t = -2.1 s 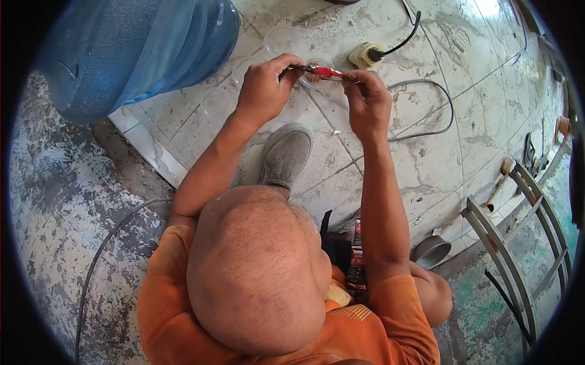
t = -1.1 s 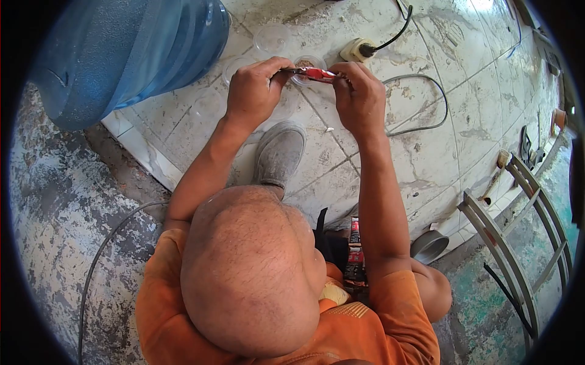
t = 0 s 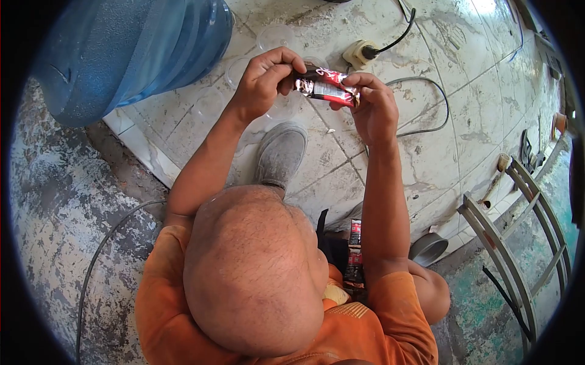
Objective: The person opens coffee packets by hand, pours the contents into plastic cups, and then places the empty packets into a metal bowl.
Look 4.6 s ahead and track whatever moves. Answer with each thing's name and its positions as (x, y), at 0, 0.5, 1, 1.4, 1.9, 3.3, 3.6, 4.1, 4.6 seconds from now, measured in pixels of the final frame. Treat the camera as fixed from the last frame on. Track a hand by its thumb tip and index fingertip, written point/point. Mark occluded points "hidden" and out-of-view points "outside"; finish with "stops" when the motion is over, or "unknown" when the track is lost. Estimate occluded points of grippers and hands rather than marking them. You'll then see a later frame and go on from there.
red and black coffee packet: (325, 87) (322, 75) (306, 69) (310, 66) stops
red and black coffee packet: hidden hidden hidden hidden hidden (397, 323) (400, 326) (410, 312) (412, 326)
strip of coffee packets: (354, 254) (354, 254) (354, 254) (354, 254) (376, 296) (390, 327) (387, 328) (379, 320) (381, 315)
left hand: (296, 68)/(301, 69) (302, 73)/(299, 63) (296, 84)/(296, 73) (286, 77)/(287, 72) (362, 150)/(383, 134) (403, 324)/(415, 317) (408, 323)/(420, 320) (403, 314)/(414, 308) (418, 322)/(427, 318)
right hand: (357, 84)/(348, 75) (344, 79)/(345, 71) (308, 74)/(316, 54) (358, 155)/(375, 154) (373, 281)/(368, 260) (413, 320)/(409, 318) (407, 324)/(406, 318) (398, 321)/(400, 316) (409, 322)/(409, 320)

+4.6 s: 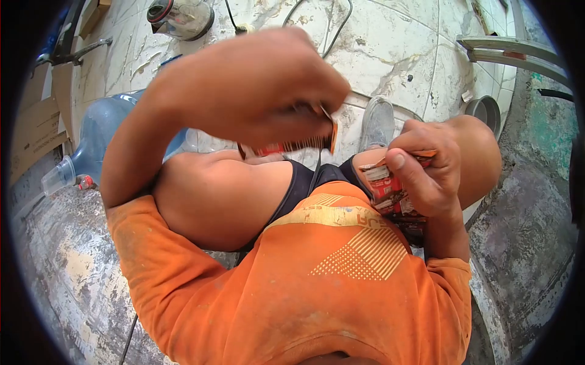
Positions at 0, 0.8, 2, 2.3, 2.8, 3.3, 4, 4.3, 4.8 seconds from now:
red and black coffee packet: (292, 139) (362, 119) (409, 76) (366, 50) (218, 36) (175, 105) (191, 91) (182, 83) (179, 83)
strip of coffee packets: (393, 192) (383, 175) stops
left hand: (320, 133)/(305, 115) (411, 91)/(388, 104) (412, 54)/(403, 49) (359, 26)/(353, 21) (187, 6)/(187, 7) (156, 103)/(159, 98) (183, 88)/(188, 85) (173, 95)/(179, 89) (177, 92)/(175, 90)
right hand: (381, 161)/(386, 161) (428, 110)/(426, 102) unknown

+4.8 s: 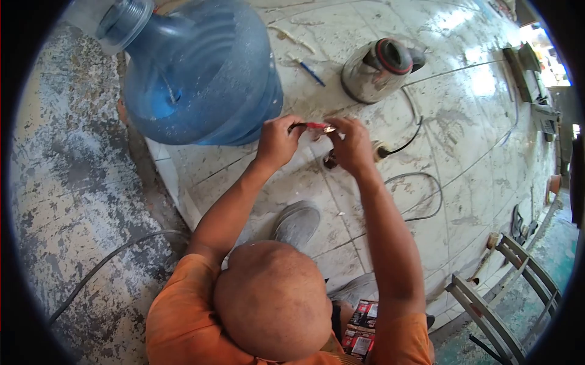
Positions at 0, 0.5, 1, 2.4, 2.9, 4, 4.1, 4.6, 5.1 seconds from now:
right hand: (330, 132)/(329, 120) (331, 128)/(330, 119) (333, 127)/(333, 119) (337, 128)/(337, 125) (341, 125)/(341, 117) (331, 133)/(329, 124) (332, 131)/(331, 122) (334, 133)/(332, 126) (341, 125)/(340, 121)

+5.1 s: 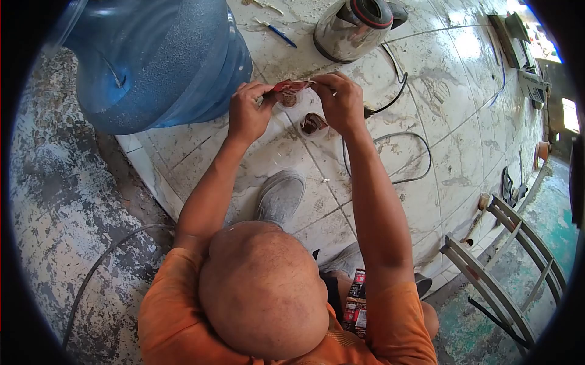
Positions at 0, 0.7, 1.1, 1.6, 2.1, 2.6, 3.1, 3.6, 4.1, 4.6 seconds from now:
right hand: (316, 85)/(315, 81) (310, 91)/(310, 85) (312, 89)/(310, 85) (313, 94)/(308, 85) (302, 98)/(299, 91) (306, 97)/(302, 91) (304, 95)/(304, 90) (310, 89)/(310, 85) (308, 91)/(308, 86) (304, 96)/(306, 92)

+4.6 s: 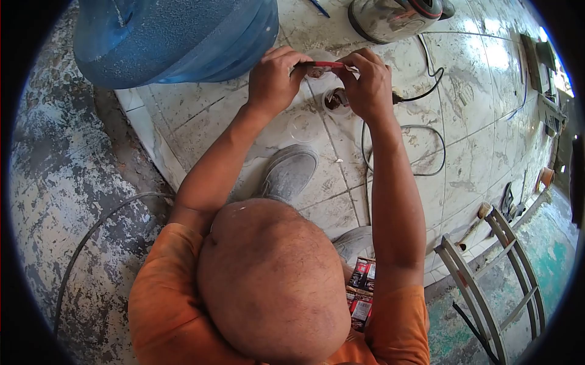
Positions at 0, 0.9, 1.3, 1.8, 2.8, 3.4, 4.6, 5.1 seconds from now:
red and black coffee packet: (323, 66) (321, 59) (319, 60) (319, 58) (344, 64) (347, 76) (334, 59) (332, 56)
left hand: (307, 66)/(308, 59) (298, 61)/(303, 55) (295, 60)/(301, 54) (292, 59)/(298, 53) (315, 66)/(327, 56) (335, 83)/(334, 60) (310, 52)/(312, 46) (309, 55)/(311, 47)
right hand: (337, 68)/(339, 65) (332, 67)/(339, 66) (339, 70)/(341, 66) (342, 70)/(346, 64) (365, 65)/(351, 55) (358, 75)/(360, 61) (358, 63)/(361, 48) (355, 60)/(353, 54)

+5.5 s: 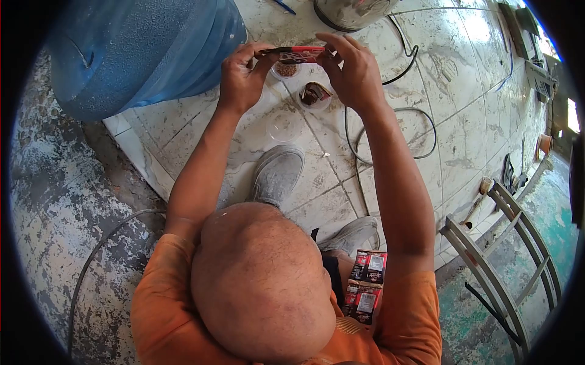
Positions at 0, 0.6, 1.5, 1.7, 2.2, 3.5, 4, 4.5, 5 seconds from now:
red and black coffee packet: (314, 94) (314, 94) (314, 94) (314, 94) (314, 94) (323, 78) stops
red and black coffee packet: (294, 56) (297, 56) (300, 60) (290, 66) (309, 53) stops
clear plastic cup: (314, 98) (314, 98) (314, 98) (314, 98) (314, 98) (321, 81) stops
clear plastic cup: (285, 68) (285, 68) (285, 68) (286, 70) (309, 53) stops
clear plastic cup: (284, 126) (284, 126) (284, 126) (284, 126) (284, 126) (284, 126) (284, 126) (285, 122) (285, 97)
clear plastic cup: hidden hidden hidden hidden hidden hidden hidden (215, 117) (226, 101)
left hand: (276, 56)/(274, 48) (278, 57)/(276, 48) (286, 69)/(285, 44) (290, 79)/(291, 41) (312, 65)/(304, 28) (283, 73)/(281, 38) (278, 69)/(274, 32) (220, 123)/(201, 92) (242, 108)/(216, 86)
right hand: (323, 54)/(321, 48) (320, 57)/(311, 47) (320, 57)/(318, 45) (305, 60)/(297, 47) (337, 51)/(349, 32) (309, 100)/(348, 72) (314, 128)/(332, 117) (272, 134)/(299, 103) (279, 127)/(312, 111)

